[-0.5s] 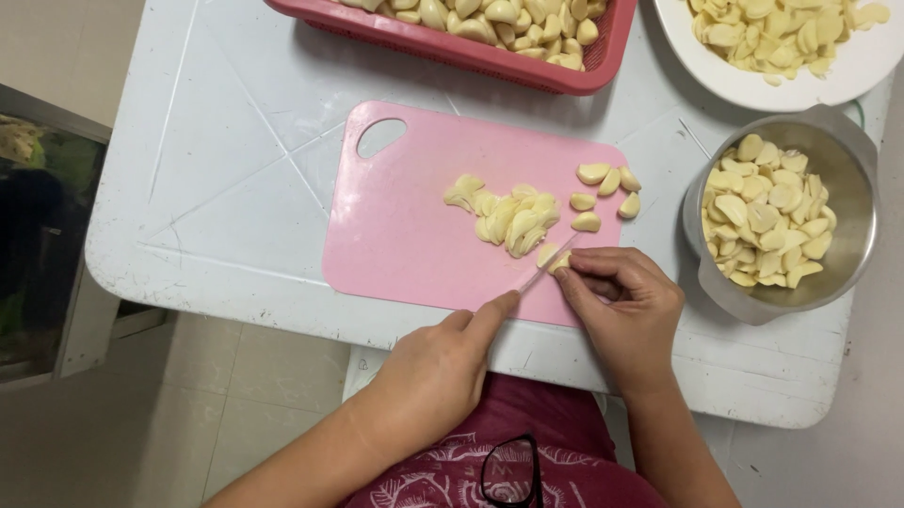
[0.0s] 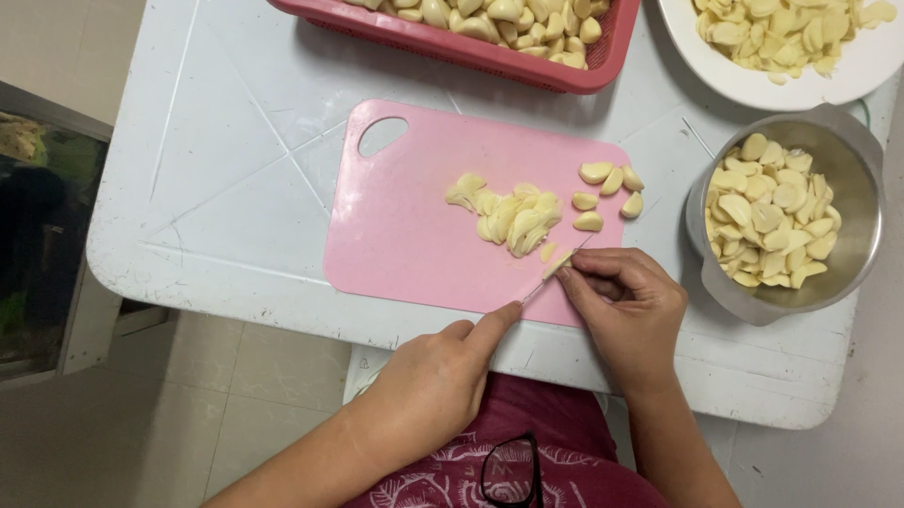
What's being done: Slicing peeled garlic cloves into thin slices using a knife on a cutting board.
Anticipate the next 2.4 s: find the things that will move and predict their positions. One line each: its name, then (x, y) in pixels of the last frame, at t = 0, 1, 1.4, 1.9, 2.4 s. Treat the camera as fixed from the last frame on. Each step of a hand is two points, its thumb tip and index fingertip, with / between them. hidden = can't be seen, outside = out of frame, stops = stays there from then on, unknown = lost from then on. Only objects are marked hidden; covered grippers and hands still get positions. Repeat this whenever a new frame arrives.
small kitchen knife: (544, 282) (553, 266) (536, 276) (543, 281) (547, 276)
left hand: (479, 362)/(514, 305) (485, 348)/(528, 288) (471, 353)/(506, 300) (476, 366)/(511, 305) (477, 360)/(516, 300)

